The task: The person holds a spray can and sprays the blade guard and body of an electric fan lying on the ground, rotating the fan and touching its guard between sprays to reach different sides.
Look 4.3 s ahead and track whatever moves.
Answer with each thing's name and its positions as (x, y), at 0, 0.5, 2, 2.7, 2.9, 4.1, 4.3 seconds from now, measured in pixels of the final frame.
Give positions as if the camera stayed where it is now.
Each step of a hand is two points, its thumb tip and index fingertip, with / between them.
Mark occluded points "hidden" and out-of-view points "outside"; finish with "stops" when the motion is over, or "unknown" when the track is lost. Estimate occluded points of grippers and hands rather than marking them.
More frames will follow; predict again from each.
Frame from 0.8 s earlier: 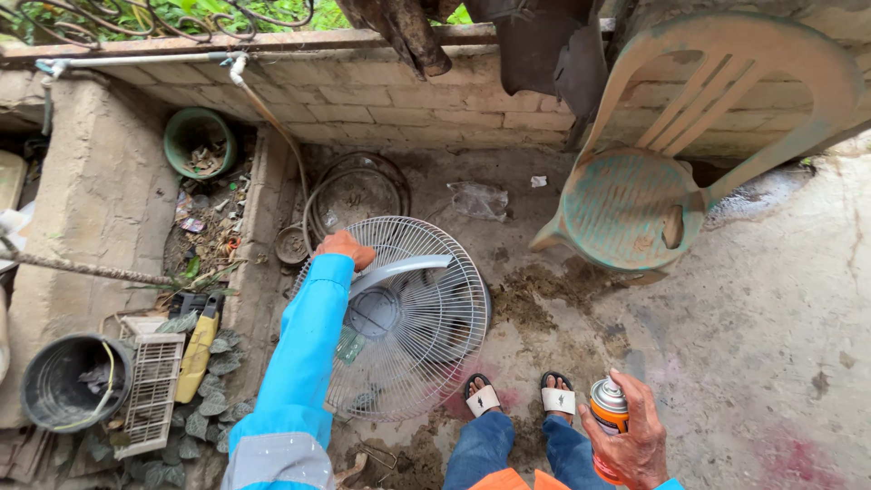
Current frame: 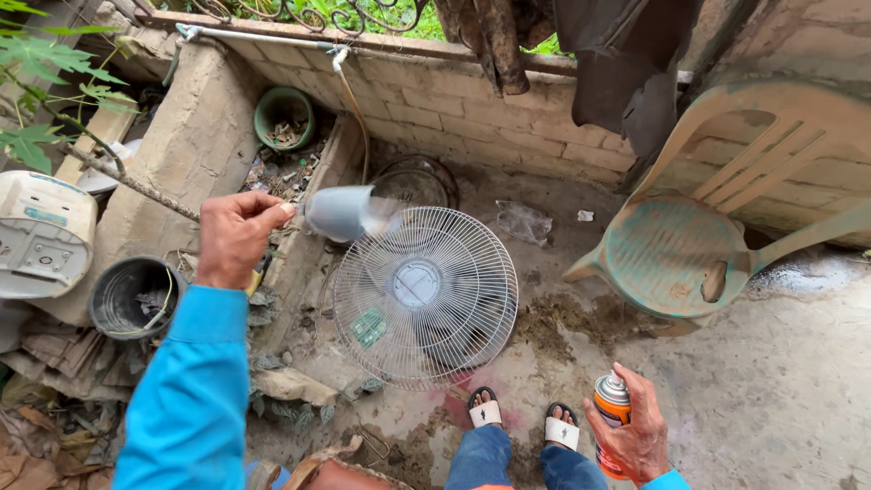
orange and white spray can: (612, 422) (615, 427) (572, 406) (564, 394) (555, 383) (424, 311) (447, 291)
curved grey-blue plastic fan handle: (340, 214) (368, 247) (364, 301) (367, 288) stops
left hand: (289, 209)/(289, 206) (343, 249)/(342, 247) (362, 322)/(358, 313) (363, 316)/(361, 306) (363, 317)/(360, 304) (346, 392)/(339, 364) (345, 390)/(339, 361)
right hand: (589, 404)/(619, 365) (591, 406)/(623, 368) (550, 392)/(568, 346) (543, 386)/(561, 341) (536, 375)/(554, 331) (413, 284)/(441, 253) (441, 262)/(476, 239)

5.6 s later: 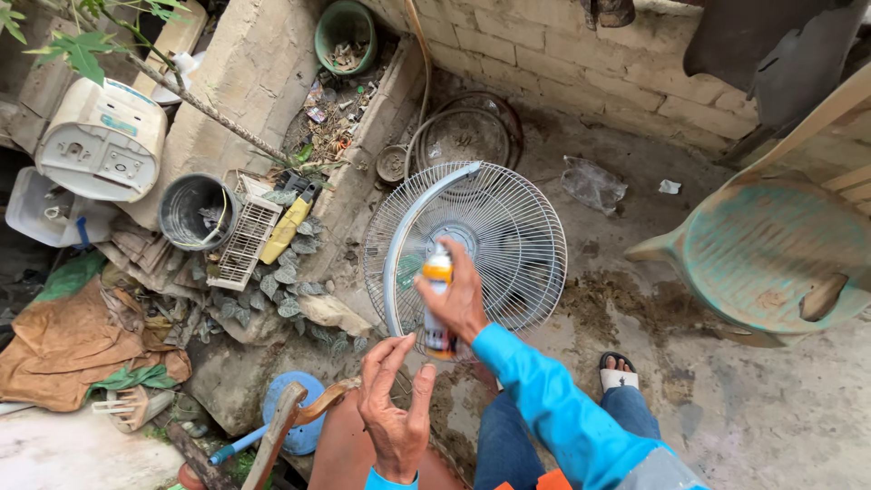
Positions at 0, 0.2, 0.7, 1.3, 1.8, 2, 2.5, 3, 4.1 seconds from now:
orange and white spray can: (437, 302) (472, 271) (442, 286) (446, 270) (459, 277) (454, 263) (444, 316) (435, 337) (443, 338)
left hand: (428, 367)/(413, 340) (425, 374)/(409, 347) (413, 374)/(398, 350) (412, 359)/(395, 337) (410, 352)/(393, 333) (407, 356)/(389, 338) (402, 357)/(383, 339) (399, 356)/(382, 339) (391, 347)/(380, 335)
right hand: (421, 277)/(446, 236) (456, 248)/(494, 213) (422, 263)/(448, 226) (426, 245)/(448, 204) (439, 252)/(466, 209) (432, 240)/(453, 200) (418, 303)/(433, 257) (408, 320)/(415, 274) (416, 328)/(426, 281)

